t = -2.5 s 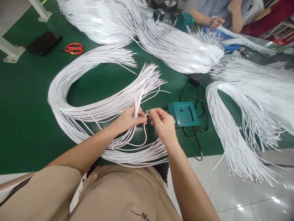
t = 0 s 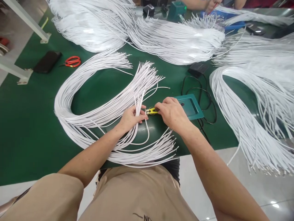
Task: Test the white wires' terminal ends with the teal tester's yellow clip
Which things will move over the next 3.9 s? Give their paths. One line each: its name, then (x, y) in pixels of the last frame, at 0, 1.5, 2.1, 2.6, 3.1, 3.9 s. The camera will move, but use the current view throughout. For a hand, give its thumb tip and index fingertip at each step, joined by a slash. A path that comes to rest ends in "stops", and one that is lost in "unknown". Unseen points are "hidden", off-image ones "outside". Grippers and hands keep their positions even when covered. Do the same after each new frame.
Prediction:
left hand: (148, 117)/(145, 108) (146, 120)/(146, 110) (143, 116)/(144, 106) (145, 117)/(135, 112) (145, 116)/(138, 112) (145, 117)/(138, 116)
right hand: (160, 109)/(157, 110) (145, 110)/(145, 114) (143, 114)/(144, 118) (143, 109)/(145, 111) (143, 109)/(144, 111) (147, 105)/(149, 117)

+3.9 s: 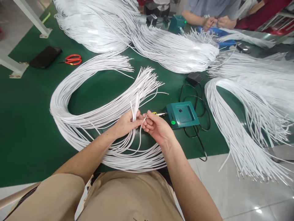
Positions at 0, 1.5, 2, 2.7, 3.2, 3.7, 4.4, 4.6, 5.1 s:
left hand: (144, 121)/(138, 120) (147, 121)/(146, 115) (145, 119)/(146, 110) (146, 119)/(145, 112) (148, 119)/(145, 111) (148, 121)/(145, 113) (143, 117)/(142, 112) (142, 115)/(144, 112) (142, 120)/(143, 112)
right hand: (148, 109)/(150, 121) (147, 110)/(147, 113) (152, 112)/(148, 116) (148, 114)/(147, 118) (160, 113)/(157, 116) (167, 110)/(168, 100) (137, 134)/(138, 137) (140, 120)/(138, 121) (138, 122)/(140, 124)

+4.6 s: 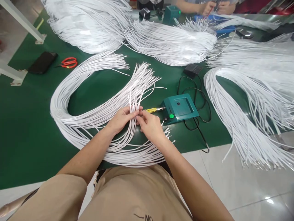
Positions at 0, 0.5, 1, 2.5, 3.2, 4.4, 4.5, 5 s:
left hand: (139, 111)/(142, 108) (140, 116)/(141, 108) (140, 113)/(133, 111) (142, 115)/(142, 103) (144, 116)/(143, 107) (142, 114)/(140, 110) (141, 114)/(140, 111) (142, 119)/(140, 115)
right hand: (138, 116)/(136, 118) (136, 119)/(138, 121) (140, 113)/(142, 115) (141, 107)/(141, 110) (156, 110)/(152, 110) (144, 119)/(141, 118) (135, 132)/(135, 134) (142, 107)/(144, 114)

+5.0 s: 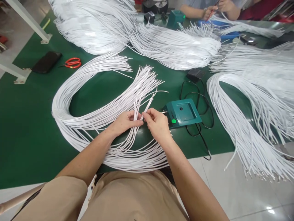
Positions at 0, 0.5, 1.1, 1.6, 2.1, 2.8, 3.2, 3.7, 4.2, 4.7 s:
small bunch of white wires: (135, 123) (130, 119) (131, 121) (132, 122) (133, 121) (134, 123) (136, 123) (134, 122) (133, 121) (130, 117)
single white wire: (139, 126) (139, 129) (138, 130) (139, 132) (140, 132) (144, 134) (145, 133) (143, 133) hidden hidden
left hand: (144, 123)/(142, 119) (141, 116)/(135, 115) (144, 118)/(134, 116) (143, 120)/(136, 118) (143, 118)/(144, 110) (147, 120)/(145, 111) (147, 120)/(145, 112) (147, 120)/(143, 112) (144, 117)/(143, 110) (139, 112)/(138, 111)
right hand: (144, 111)/(146, 118) (144, 113)/(144, 115) (142, 111)/(146, 118) (142, 106)/(142, 115) (146, 113)/(144, 119) (159, 114)/(156, 114) (160, 112)/(156, 115) (166, 107)/(168, 98) (138, 142)/(138, 145) (140, 115)/(142, 122)

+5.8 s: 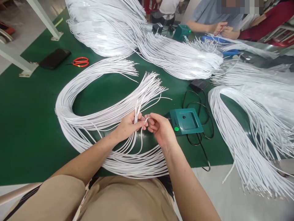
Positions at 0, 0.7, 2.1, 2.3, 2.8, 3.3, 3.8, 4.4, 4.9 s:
single white wire: (142, 136) (142, 136) (146, 139) (146, 139) (148, 128) hidden hidden hidden hidden
left hand: (148, 122)/(139, 119) (147, 123)/(144, 117) (151, 127)/(147, 118) (150, 127)/(147, 118) (147, 123)/(146, 120) (149, 126)/(142, 123) (148, 127)/(140, 123) (147, 124)/(140, 122) (148, 125)/(150, 117)
right hand: (150, 112)/(151, 120) (150, 112)/(148, 119) (163, 117)/(161, 114) (172, 113)/(175, 105) (136, 143)/(138, 147) (149, 119)/(150, 125) (150, 116)/(149, 119) stops

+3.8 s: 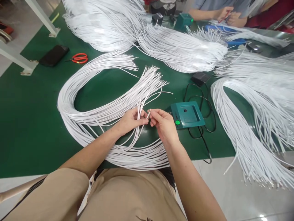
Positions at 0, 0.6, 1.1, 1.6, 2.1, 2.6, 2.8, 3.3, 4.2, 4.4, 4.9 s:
yellow test clip: hidden hidden hidden hidden (155, 115) (157, 115) (162, 114) stops
left hand: (149, 121)/(141, 118) (148, 118)/(141, 117) (149, 119)/(151, 111) (149, 119)/(150, 112) (151, 120)/(149, 112) (151, 120)/(148, 112) (152, 120)/(148, 112) (147, 118)/(145, 113) (148, 116)/(137, 114) (147, 116)/(137, 114) (150, 117)/(139, 116)
right hand: (150, 110)/(150, 113) (149, 109)/(148, 113) (150, 109)/(148, 115) (152, 116)/(149, 120) (162, 115)/(160, 115) (164, 113)/(160, 115) (166, 110)/(164, 105) (141, 130)/(137, 132) (147, 118)/(145, 122) (148, 113)/(148, 112) (153, 112)/(154, 119)

